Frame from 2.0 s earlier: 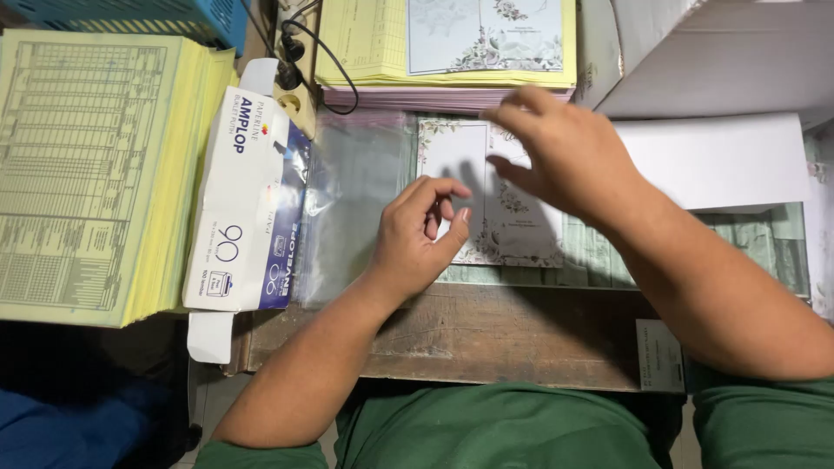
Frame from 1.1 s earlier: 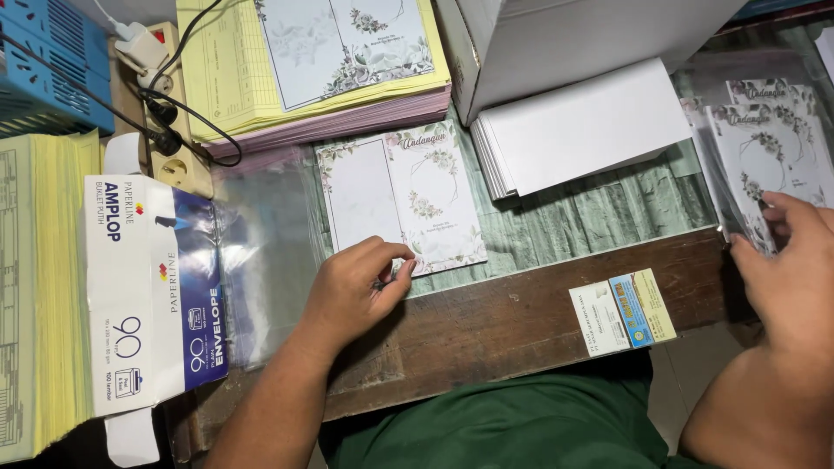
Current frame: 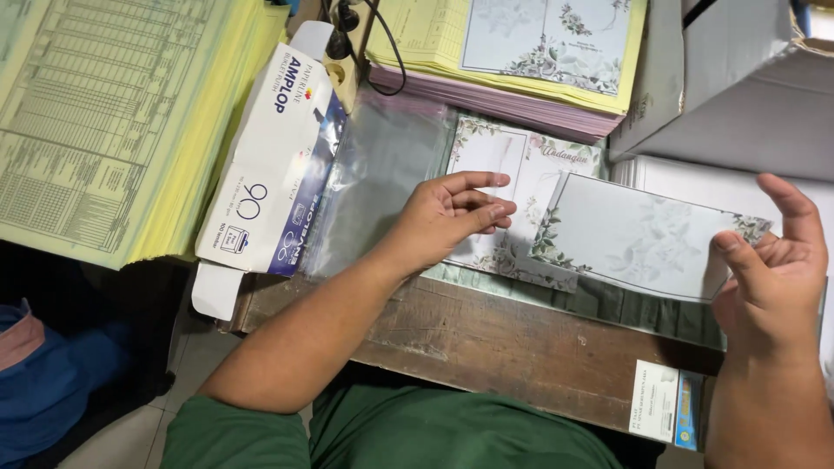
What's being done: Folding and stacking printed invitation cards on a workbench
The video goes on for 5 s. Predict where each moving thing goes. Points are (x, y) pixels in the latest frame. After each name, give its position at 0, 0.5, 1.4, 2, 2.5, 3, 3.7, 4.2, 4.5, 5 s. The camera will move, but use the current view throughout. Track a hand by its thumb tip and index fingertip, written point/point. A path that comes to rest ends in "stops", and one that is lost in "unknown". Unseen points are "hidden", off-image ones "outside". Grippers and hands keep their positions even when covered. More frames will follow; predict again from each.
floral invitation card: (645, 238) (632, 240) (619, 239) (610, 239) (610, 246) (578, 222) (326, 74) (316, 71) (319, 83) (325, 82)
clear plastic sleeve: (625, 234) (618, 234) (605, 231) (606, 237) (616, 236) (611, 244) (496, 231) (381, 201) (384, 197) (393, 203)
left hand: (501, 213)/(509, 181) (495, 205)/(495, 190) (500, 217)/(500, 199) (505, 231)/(511, 218) (506, 232)/(509, 209) (487, 199)/(487, 198) (266, 153)/(246, 114) (266, 154)/(225, 120) (255, 146)/(240, 109) (263, 146)/(244, 110)
right hand: (717, 231)/(765, 182) (706, 234)/(740, 182) (689, 232)/(729, 187) (679, 232)/(722, 192) (679, 244)/(714, 193) (686, 234)/(719, 193) (473, 293)/(443, 262) (390, 262)/(374, 248) (376, 267)/(365, 258) (437, 290)/(415, 268)

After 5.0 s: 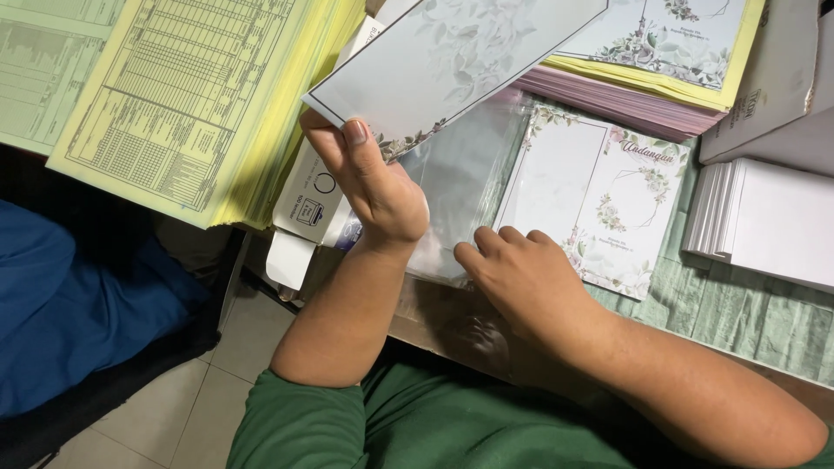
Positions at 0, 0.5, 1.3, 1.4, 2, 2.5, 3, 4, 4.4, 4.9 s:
floral invitation card: (450, 55) (437, 62) (491, 67) (503, 67) (569, 147) (550, 136) (545, 130) (483, 122) (544, 133) (606, 156)
clear plastic sleeve: (463, 189) (458, 192) (455, 191) (455, 191) (463, 171) stops
left hand: (359, 120)/(346, 82) (328, 126)/(313, 88) (373, 125)/(374, 97) (384, 115)/(395, 103) (470, 119)/(474, 120) (540, 198)/(506, 92) (541, 187)/(506, 85) (523, 145)/(512, 88) (508, 154)/(504, 103) (505, 167)/(536, 139)
right hand: (496, 281)/(478, 257) (498, 231)/(479, 226) (452, 254)/(442, 248) (436, 282)/(433, 249) (573, 244)/(616, 92) (554, 226)/(569, 105) (557, 222)/(572, 108) (597, 238)/(544, 129) (563, 204)/(561, 145) (676, 136)/(721, 68)

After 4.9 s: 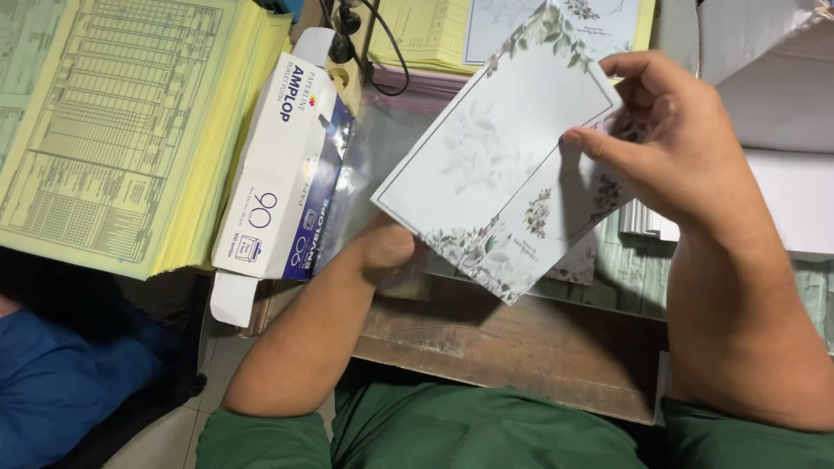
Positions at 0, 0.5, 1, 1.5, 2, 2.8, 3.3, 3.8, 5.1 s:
floral invitation card: (515, 163) (534, 200) (522, 202) (520, 201) (522, 198) (520, 197) (520, 197) (521, 198) (526, 187)
left hand: (425, 184)/(453, 153) (421, 172)/(438, 121) (488, 281)/(484, 238) (499, 285)/(511, 239) (510, 273)/(523, 242) (509, 275)/(516, 245) (507, 277)/(514, 242) (507, 278)/(515, 246) (514, 242)/(514, 234)
right hand: (569, 138)/(597, 72) (577, 141)/(554, 110) (536, 155)/(529, 134) (539, 150)/(523, 128) (551, 146)/(527, 119) (533, 163)/(527, 123) (518, 190)/(526, 121) (523, 170)/(530, 136) (550, 266)/(540, 246)

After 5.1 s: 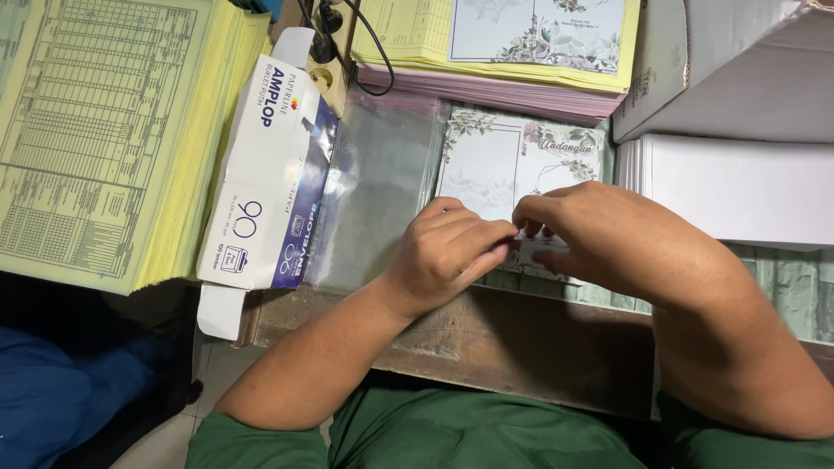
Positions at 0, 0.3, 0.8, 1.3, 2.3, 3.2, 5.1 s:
floral invitation card: (519, 182) (522, 178) (594, 130) (512, 38) (526, 32) stops
left hand: (508, 238)/(507, 231) (511, 239)/(489, 209) (461, 204)/(445, 144) (500, 237)/(499, 193) (500, 278)/(512, 233) (496, 276)/(511, 236) (486, 259)/(505, 163)
right hand: (545, 262)/(535, 242) (553, 227)/(543, 224) (655, 111)/(672, 93) (530, 95)/(532, 85) (539, 92)/(528, 87) (521, 159)/(520, 137) (812, 210)/outside

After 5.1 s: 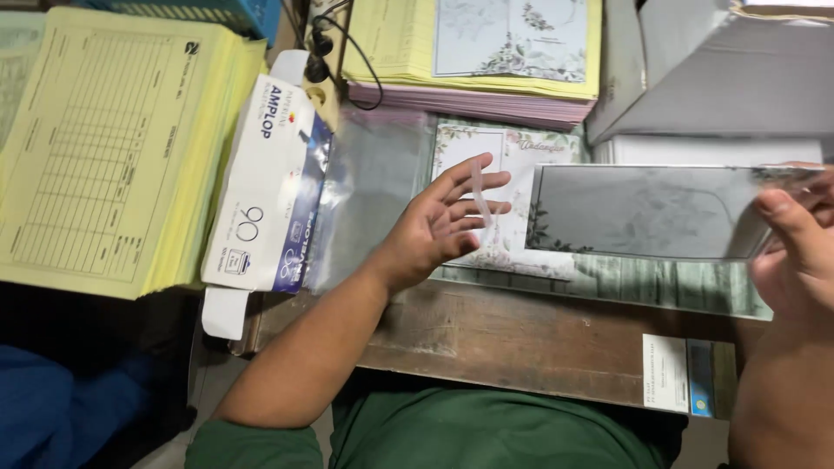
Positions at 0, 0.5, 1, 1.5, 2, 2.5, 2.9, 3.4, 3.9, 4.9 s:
floral invitation card: (658, 211) (616, 216) (596, 219) (588, 217) (519, 189) (353, 84) (339, 97) (355, 98) (388, 110) (419, 109)
clear plastic sleeve: (639, 208) (588, 202) (570, 205) (580, 202) (582, 212) (479, 210) (363, 242) (347, 214) (358, 222) (366, 192)
left hand: (474, 241)/(488, 160) (465, 196)/(454, 169) (474, 213)/(421, 176) (476, 211)/(476, 198) (421, 180)/(431, 187) (272, 173)/(272, 172) (254, 180)/(248, 168) (253, 188)/(246, 163) (276, 196)/(269, 174) (314, 182)/(319, 164)
right hand: (772, 195)/(803, 180) (697, 199)/(710, 190) (673, 204)/(686, 188) (669, 208)/(680, 195) (683, 192)/(686, 183) (588, 238)/(574, 231) (408, 292)/(394, 280) (351, 279)/(347, 263) (386, 280)/(370, 264) (390, 267)/(384, 230)

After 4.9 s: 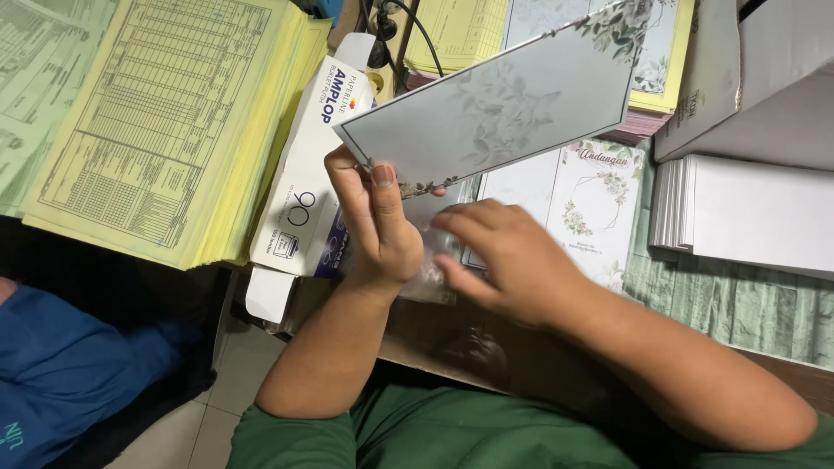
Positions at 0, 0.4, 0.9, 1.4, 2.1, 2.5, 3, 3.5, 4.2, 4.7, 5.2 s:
floral invitation card: (502, 104) (550, 178) (545, 189) (538, 200) (595, 171) (568, 167) (561, 222) (583, 182) (576, 195) (565, 205) (562, 204)
left hand: (381, 169)/(387, 151) (479, 179)/(485, 166) (495, 196)/(510, 158) (526, 225)/(510, 154) (487, 186)/(487, 198) (480, 171)/(463, 122) (521, 239)/(526, 211) (457, 193)/(525, 157) (514, 203)/(510, 173) (509, 220)/(504, 184) (536, 279)/(545, 220)
right hand: (437, 266)/(433, 226) (562, 269)/(597, 131) (546, 272)/(563, 160) (560, 245)/(557, 155) (714, 205)/(670, 211) (611, 225)/(590, 204) (603, 229)/(622, 150) (672, 162)/(696, 141) (637, 215)/(650, 137) (615, 219)/(615, 181) (596, 220)/(608, 178)

